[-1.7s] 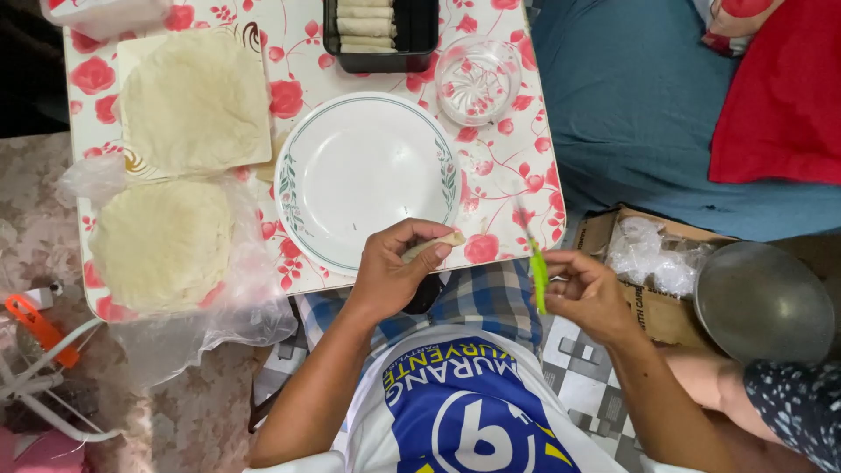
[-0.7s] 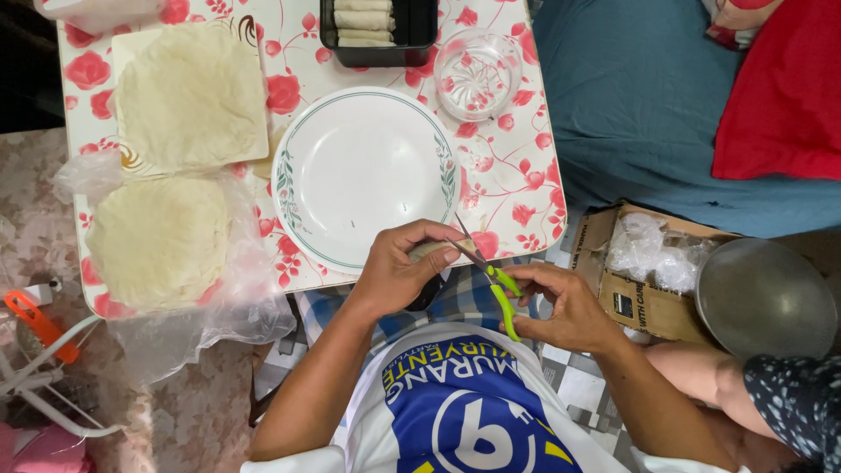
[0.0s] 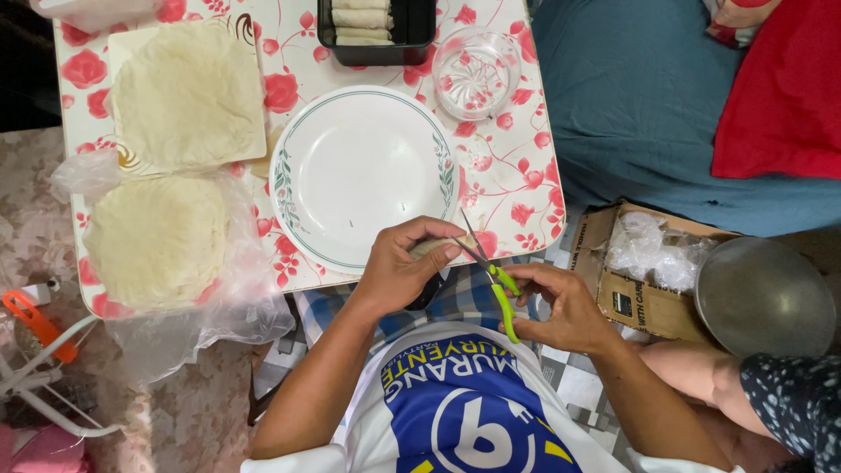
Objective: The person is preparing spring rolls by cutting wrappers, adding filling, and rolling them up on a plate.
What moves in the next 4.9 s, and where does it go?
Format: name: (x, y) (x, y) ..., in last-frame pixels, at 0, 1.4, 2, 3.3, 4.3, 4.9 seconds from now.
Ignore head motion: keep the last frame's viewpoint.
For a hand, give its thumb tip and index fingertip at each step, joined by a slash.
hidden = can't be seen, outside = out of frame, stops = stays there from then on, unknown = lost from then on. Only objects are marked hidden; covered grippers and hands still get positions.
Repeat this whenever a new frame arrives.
green-handled scissors: (493, 273) (494, 275) (493, 270) (509, 249) (493, 191) (504, 193)
left hand: (462, 244)/(464, 234) (465, 246)/(470, 235) (465, 244)/(470, 236) (462, 244)/(463, 230) (450, 247)/(451, 221) (423, 243)/(436, 231)
right hand: (506, 325)/(502, 273) (501, 324)/(498, 274) (500, 315)/(497, 269) (517, 298)/(517, 249) (504, 240)/(486, 198) (451, 250)/(446, 235)

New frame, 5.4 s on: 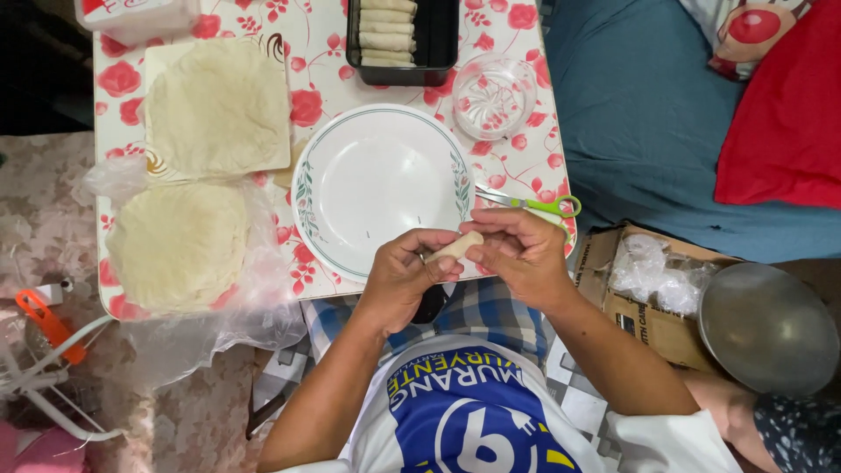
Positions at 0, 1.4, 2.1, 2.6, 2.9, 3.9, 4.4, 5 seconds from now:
spring roll: (455, 248) (435, 242) (445, 238) (449, 241) (442, 240) (458, 250) (441, 260) (448, 263)
left hand: (452, 259)/(454, 238) (443, 253)/(438, 236) (452, 250)/(446, 236) (460, 253)/(452, 239) (452, 250)/(442, 231) (439, 264)/(445, 243) (435, 271)/(437, 252) (427, 270)/(432, 256)
right hand: (470, 252)/(477, 211) (498, 139)/(502, 127) (478, 224)/(469, 193) (459, 240)/(464, 223) (464, 244)/(457, 235) (468, 257)/(471, 225) (460, 242)/(449, 235) (449, 288)/(442, 232)

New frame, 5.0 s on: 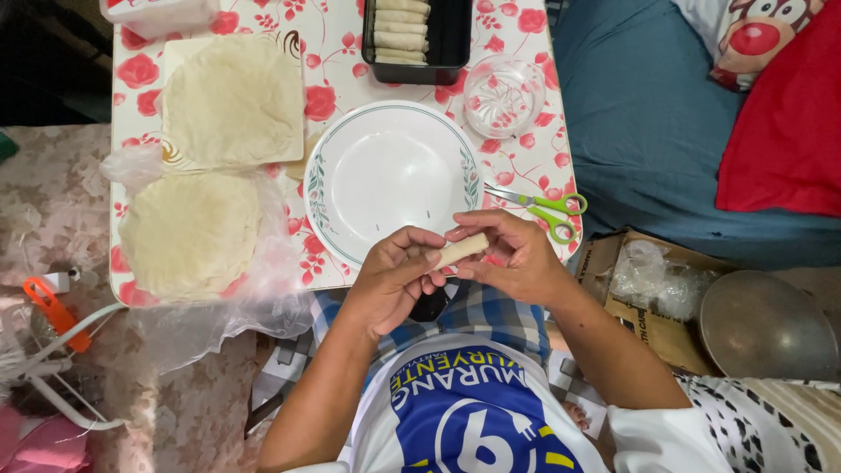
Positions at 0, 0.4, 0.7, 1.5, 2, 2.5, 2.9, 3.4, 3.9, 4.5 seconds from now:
spring roll: (460, 250) (454, 246) (444, 249) (435, 256) (429, 255) (425, 252) (425, 259) (433, 263) (438, 261) (426, 249)
left hand: (439, 257)/(443, 244) (448, 263)/(442, 234) (439, 257)/(439, 241) (435, 266)/(436, 249) (430, 264)/(428, 248) (420, 260)/(423, 250) (420, 265)/(426, 257) (430, 269)/(433, 256) (436, 273)/(434, 257) (430, 266)/(421, 246)
right hand: (462, 273)/(455, 219) (454, 254)/(451, 234) (453, 265)/(457, 218) (447, 260)/(445, 246) (446, 257)/(436, 228) (439, 274)/(437, 216) (438, 266)/(433, 242) (439, 280)/(437, 242) (448, 270)/(444, 246) (430, 248)/(426, 235)

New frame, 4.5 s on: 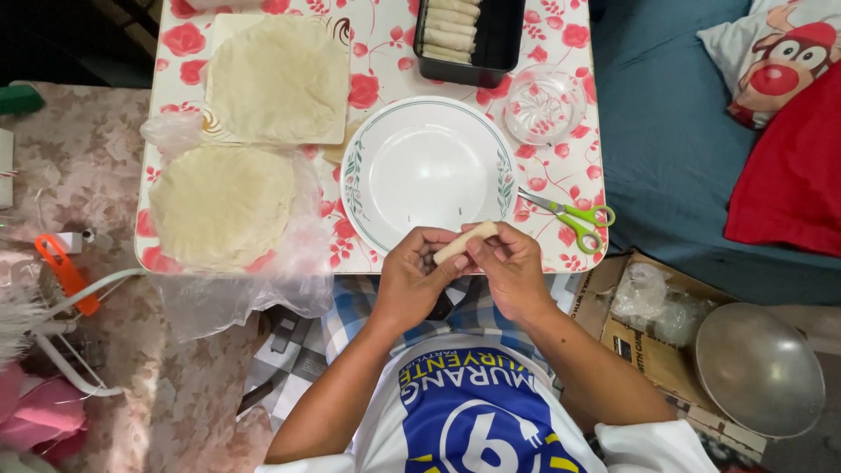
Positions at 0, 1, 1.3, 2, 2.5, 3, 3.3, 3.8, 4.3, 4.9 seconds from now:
spring roll: (465, 242) (468, 226) (435, 219) (408, 201) (451, 43) outside outside outside outside outside
left hand: (471, 259)/(461, 238) (461, 253)/(449, 231) (439, 243)/(429, 230) (389, 244)/(393, 228) (357, 254)/(362, 236) (325, 231)/(336, 216) (316, 214)/(332, 203) (301, 218)/(319, 209) (305, 223)/(320, 214) (307, 227)/(321, 218)
right hand: (468, 242)/(464, 229) (464, 229)/(465, 222) (433, 223)/(435, 209) (405, 199)/(403, 187) (446, 39)/(452, 22) outside outside outside outside outside

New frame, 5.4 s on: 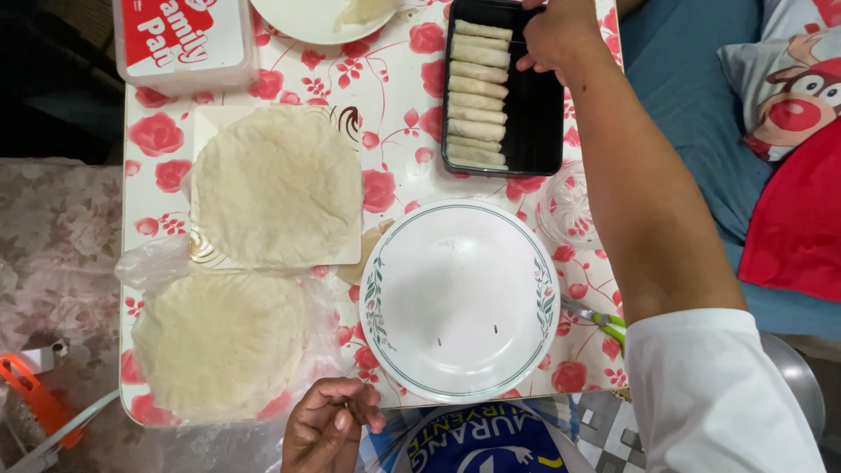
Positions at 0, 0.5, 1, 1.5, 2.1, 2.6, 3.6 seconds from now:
left hand: (345, 413)/(359, 387) (354, 418)/(366, 392) (403, 444)/(403, 429) outside/(360, 452) (333, 255)/(306, 216) (326, 261)/(317, 234) (313, 256)/(311, 240)
right hand: (553, 34)/(529, 8) (531, 38)/(526, 21) (613, 186)/(606, 178) (606, 282)/(617, 260) (523, 360)/(529, 330) (504, 358)/(502, 334) (506, 366)/(504, 345)

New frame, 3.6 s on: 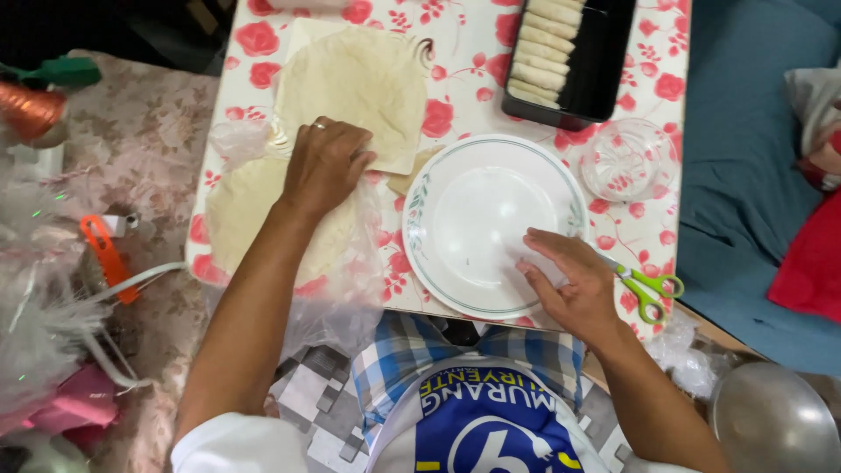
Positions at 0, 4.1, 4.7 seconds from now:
left hand: (368, 156)/(370, 140) (378, 139)/(383, 135) (284, 122)/(273, 99)
right hand: (526, 264)/(528, 240) outside (721, 275)/(739, 232)

